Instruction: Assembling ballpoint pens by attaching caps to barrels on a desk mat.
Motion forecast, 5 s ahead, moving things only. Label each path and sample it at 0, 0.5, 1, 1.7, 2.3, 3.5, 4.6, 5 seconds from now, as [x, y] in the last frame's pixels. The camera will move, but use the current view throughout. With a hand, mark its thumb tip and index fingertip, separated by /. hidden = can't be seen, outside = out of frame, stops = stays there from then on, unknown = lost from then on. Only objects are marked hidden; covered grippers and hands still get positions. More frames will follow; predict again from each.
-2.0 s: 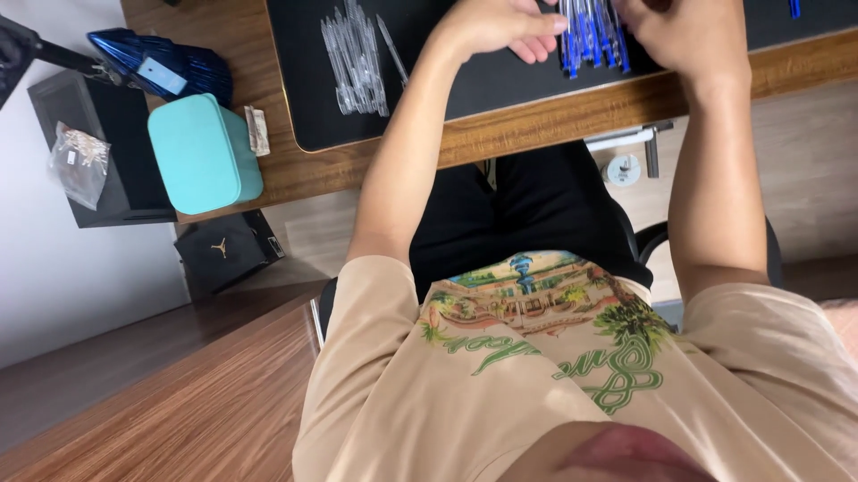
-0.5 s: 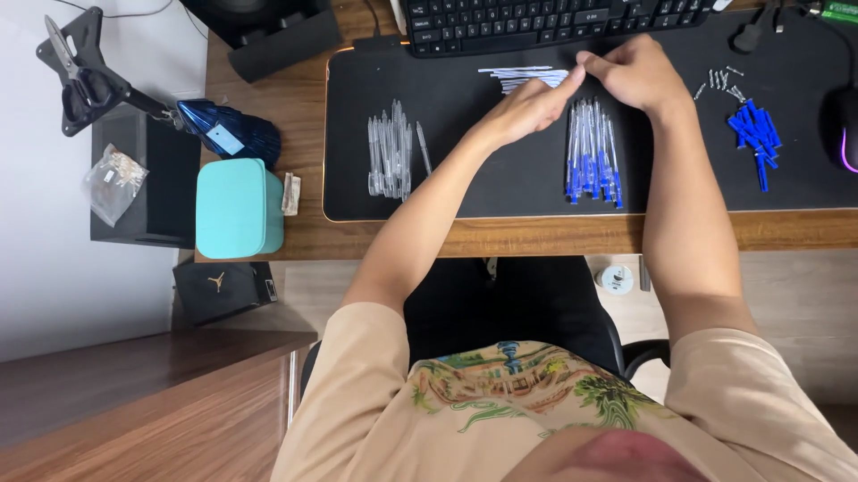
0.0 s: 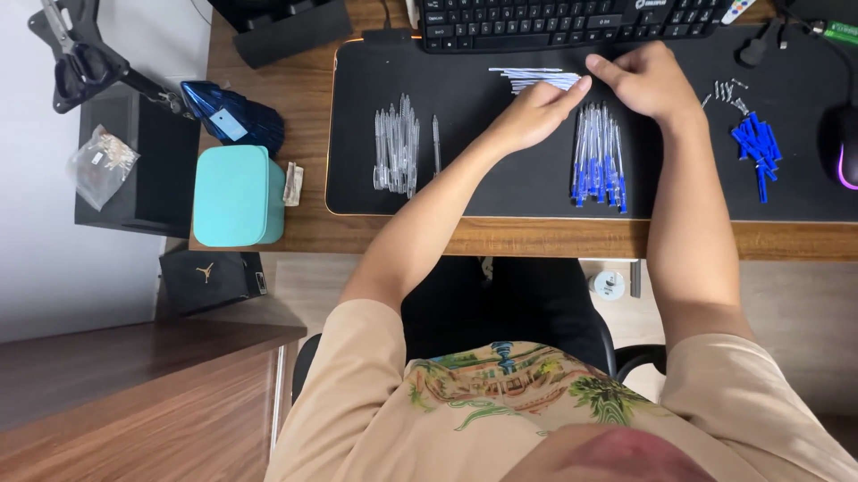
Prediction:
left hand: [588, 80]/[551, 113] [599, 98]/[552, 120] [580, 118]/[544, 134] [582, 125]/[548, 136] [577, 129]/[550, 135] [566, 127]/[549, 136] [558, 130]/[544, 138] [560, 131]/[546, 140]
right hand: [587, 59]/[639, 88] [592, 67]/[638, 96] [592, 69]/[638, 98] [591, 70]/[621, 100] [590, 69]/[621, 99] [590, 73]/[615, 101] stops

